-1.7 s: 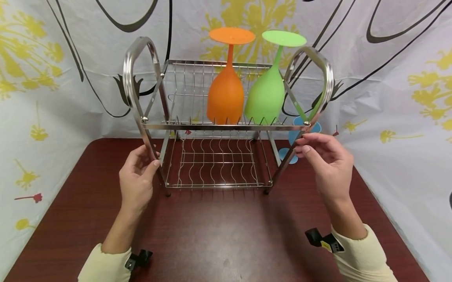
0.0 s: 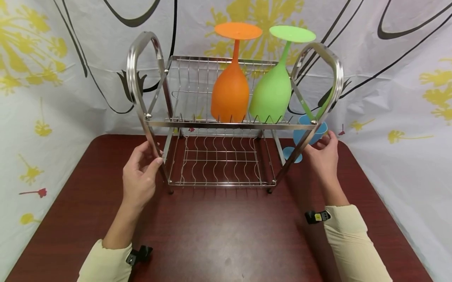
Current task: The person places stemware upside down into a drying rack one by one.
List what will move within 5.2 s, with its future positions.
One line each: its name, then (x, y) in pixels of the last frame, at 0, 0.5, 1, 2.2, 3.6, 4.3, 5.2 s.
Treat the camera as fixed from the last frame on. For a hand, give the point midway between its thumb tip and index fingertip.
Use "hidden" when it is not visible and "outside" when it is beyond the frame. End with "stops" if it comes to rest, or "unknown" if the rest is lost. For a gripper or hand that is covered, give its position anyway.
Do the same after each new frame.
blue plastic goblet: (307, 135) (307, 135) (307, 132) (313, 131) (315, 152) (318, 159) (314, 165)
right hand: (319, 134) (319, 129) (317, 129) (322, 127) (329, 148) (334, 155) (329, 163)

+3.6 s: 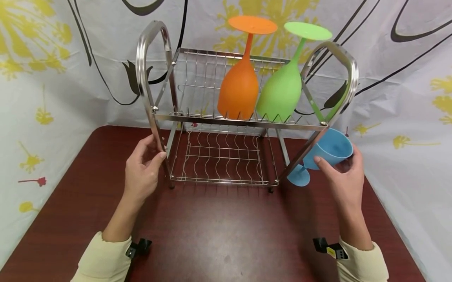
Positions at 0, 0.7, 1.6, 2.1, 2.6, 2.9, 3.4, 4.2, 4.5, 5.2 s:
blue plastic goblet: (323, 154) (326, 161) (321, 167) (302, 166) (282, 162) (269, 161) (260, 162) (247, 163) (243, 166) (228, 180)
left hand: (168, 145) (168, 145) (168, 145) (167, 146) (166, 145) (166, 147) (166, 147) (171, 152) (191, 154) (212, 163)
right hand: (336, 150) (342, 158) (336, 166) (316, 165) (294, 161) (281, 160) (270, 162) (256, 165) (251, 168) (241, 188)

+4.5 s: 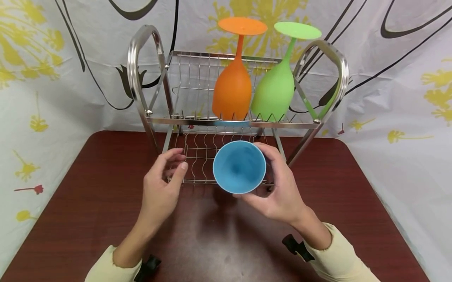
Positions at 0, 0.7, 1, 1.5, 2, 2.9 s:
blue plastic goblet: (239, 167) (225, 181) (222, 185) (220, 192) stops
left hand: (187, 157) (209, 165) (213, 169) (220, 176) (221, 180) (224, 188)
right hand: (247, 168) (238, 188) (235, 196) (233, 207) (234, 205) (258, 176)

